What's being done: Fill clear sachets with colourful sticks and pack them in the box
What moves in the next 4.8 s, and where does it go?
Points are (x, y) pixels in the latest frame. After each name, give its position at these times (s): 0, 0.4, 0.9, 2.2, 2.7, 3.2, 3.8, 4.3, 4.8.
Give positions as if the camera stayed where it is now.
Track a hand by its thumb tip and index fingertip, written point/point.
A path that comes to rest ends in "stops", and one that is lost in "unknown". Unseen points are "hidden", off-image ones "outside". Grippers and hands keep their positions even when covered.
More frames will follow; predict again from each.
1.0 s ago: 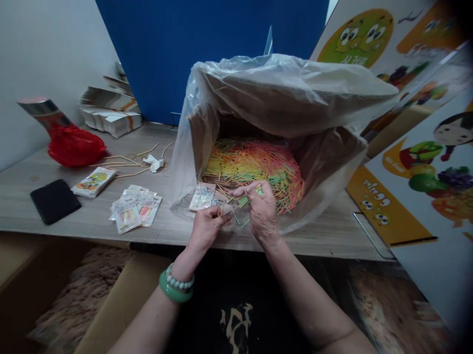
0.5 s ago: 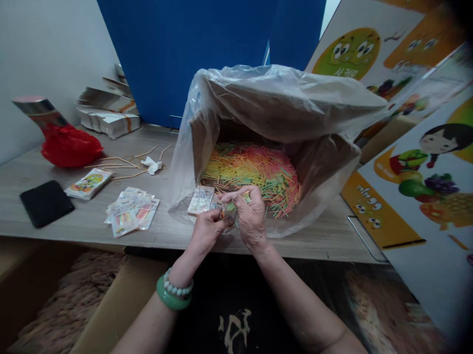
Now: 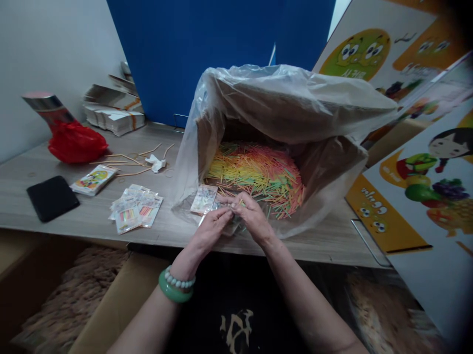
clear printed sachet: (228, 218) (226, 217) (198, 218) (146, 207) stops
clear printed sachet: hidden hidden (203, 197) (207, 199) (208, 201) (212, 206) (240, 210) (247, 212) (237, 206)
bunch of colourful sticks: (233, 211) (226, 218) (197, 220) (145, 210) stops
bunch of colourful sticks: hidden hidden hidden hidden hidden (271, 183) hidden hidden (255, 202)
left hand: (239, 211)/(239, 220) (227, 205)/(227, 215) (200, 205)/(199, 209) (194, 193)/(194, 195) (211, 195)/(207, 196) (218, 203)/(215, 204) (240, 208)/(242, 210) (243, 207)/(249, 209) (241, 204)/(243, 206)
right hand: (230, 204)/(234, 208) (235, 216)/(234, 219) (228, 218)/(226, 219) (281, 182)/(277, 179) (282, 175)/(276, 171) (262, 185)/(262, 183) (240, 203)/(239, 205) unknown

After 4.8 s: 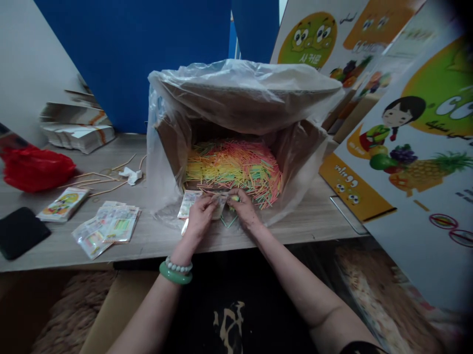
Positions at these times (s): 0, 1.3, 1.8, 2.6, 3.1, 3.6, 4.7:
clear printed sachet: (217, 206) (214, 222) (220, 221) (219, 212) (223, 202) (211, 210) (129, 218)
bunch of colourful sticks: (235, 199) (234, 194) (224, 201) (220, 207) (223, 205) (211, 213) (130, 221)
left hand: (220, 202)/(222, 205) (221, 215)/(210, 223) (224, 215)/(216, 222) (226, 204)/(225, 213) (222, 194)/(226, 193) (215, 205)/(218, 207) (131, 203)/(132, 208)
right hand: (229, 200)/(230, 196) (236, 181)/(232, 187) (225, 189)/(226, 193) (216, 194)/(214, 199) (244, 187)/(246, 178) (217, 206)/(218, 208) (202, 193)/(198, 194)

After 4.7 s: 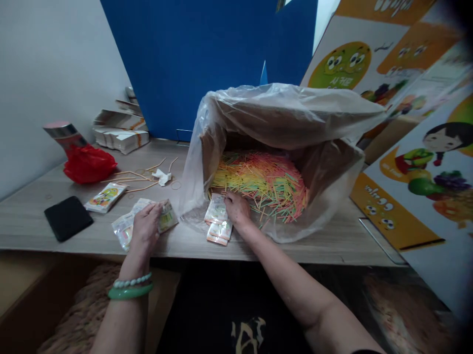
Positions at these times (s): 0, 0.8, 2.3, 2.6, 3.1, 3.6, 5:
clear printed sachet: (217, 208) (238, 219) (253, 212) (245, 206) (243, 217) (245, 225) (245, 214)
bunch of colourful sticks: hidden (281, 184) hidden (258, 207) (255, 211) (268, 202) (245, 219)
left hand: (166, 202)/(166, 207) (246, 214)/(242, 213) (257, 211)/(260, 214) (250, 206)/(251, 200) (252, 216)/(245, 220) (253, 223)/(244, 232) (249, 213)/(247, 210)
right hand: (228, 199)/(222, 200) (270, 188)/(267, 190) (249, 211)/(249, 211) (251, 211)/(250, 207) (252, 214)/(251, 218) (271, 185)/(271, 189) (249, 215)/(250, 219)

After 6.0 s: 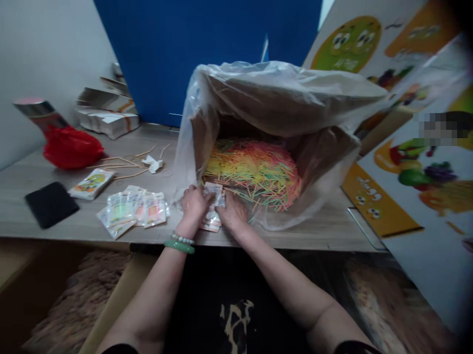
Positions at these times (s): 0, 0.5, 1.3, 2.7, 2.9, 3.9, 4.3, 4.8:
clear printed sachet: (214, 195) (206, 196) (212, 194) (212, 199) (213, 200) (240, 197) (235, 217) (217, 212)
left hand: (210, 195)/(203, 193) (198, 189)/(198, 194) (215, 190)/(209, 191) (215, 198)/(213, 197) (217, 197)/(213, 197) (243, 193)/(243, 193) (242, 220)/(235, 226) (223, 209)/(223, 206)
right hand: (218, 207)/(223, 195) (286, 201)/(279, 199) (274, 189)/(270, 184) (274, 183)/(269, 185) (273, 180)/(266, 182) (240, 191)/(235, 195) (233, 195)/(232, 196) (231, 199)/(232, 196)

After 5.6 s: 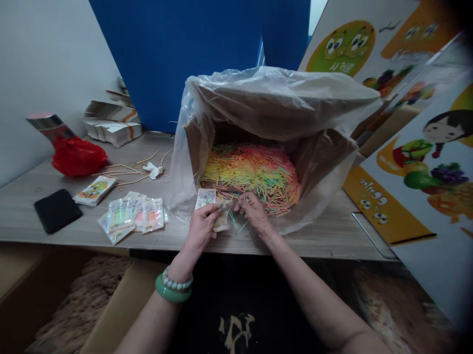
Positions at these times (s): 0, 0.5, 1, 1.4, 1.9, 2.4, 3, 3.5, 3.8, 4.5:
clear printed sachet: (221, 216) (222, 219) (221, 219) (223, 217) (224, 221) (225, 222) (230, 215) (218, 212) (212, 219) (154, 218)
bunch of colourful sticks: (242, 204) (238, 206) (244, 210) (233, 198) (231, 204) (227, 210) (230, 215) (218, 214) (212, 221) (154, 219)
left hand: (225, 209)/(220, 219) (226, 212)/(226, 213) (224, 213)/(217, 224) (229, 216)/(221, 226) (233, 222)/(223, 228) (233, 217)/(230, 223) (233, 202)/(236, 199) (221, 202)/(221, 202) (216, 211)/(218, 212) (109, 224)/(107, 237)
right hand: (239, 200)/(239, 202) (236, 210)/(234, 213) (244, 197)/(246, 201) (232, 183)/(232, 189) (235, 188)/(235, 193) (226, 198)/(228, 205) (228, 195)/(222, 195) (225, 207)/(220, 203) (218, 216)/(219, 220) (158, 222)/(157, 227)

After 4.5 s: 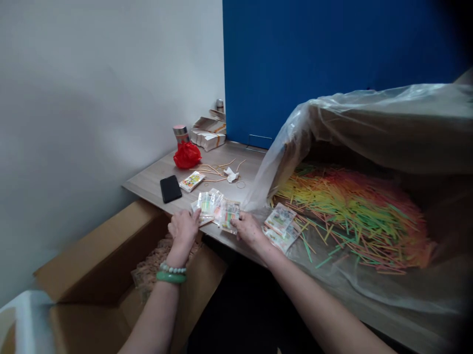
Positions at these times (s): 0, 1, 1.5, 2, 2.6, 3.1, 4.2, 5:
clear printed sachet: (231, 215) (222, 207) (218, 203) hidden hidden hidden hidden hidden
clear printed sachet: (281, 218) (281, 218) (281, 218) (281, 218) (279, 219) (278, 223) (284, 221) (334, 228)
pile of filled sachets: (211, 207) (216, 205) (215, 203) (221, 200) (216, 201) stops
bunch of colourful sticks: (231, 216) (222, 208) (218, 204) hidden hidden hidden hidden hidden
left hand: (199, 208)/(194, 217) (205, 202)/(201, 197) (205, 206)/(207, 197) (230, 203)/(224, 197) (273, 212)/(269, 213) (271, 214)/(271, 218) (296, 219)/(290, 222) (349, 232)/(344, 232)

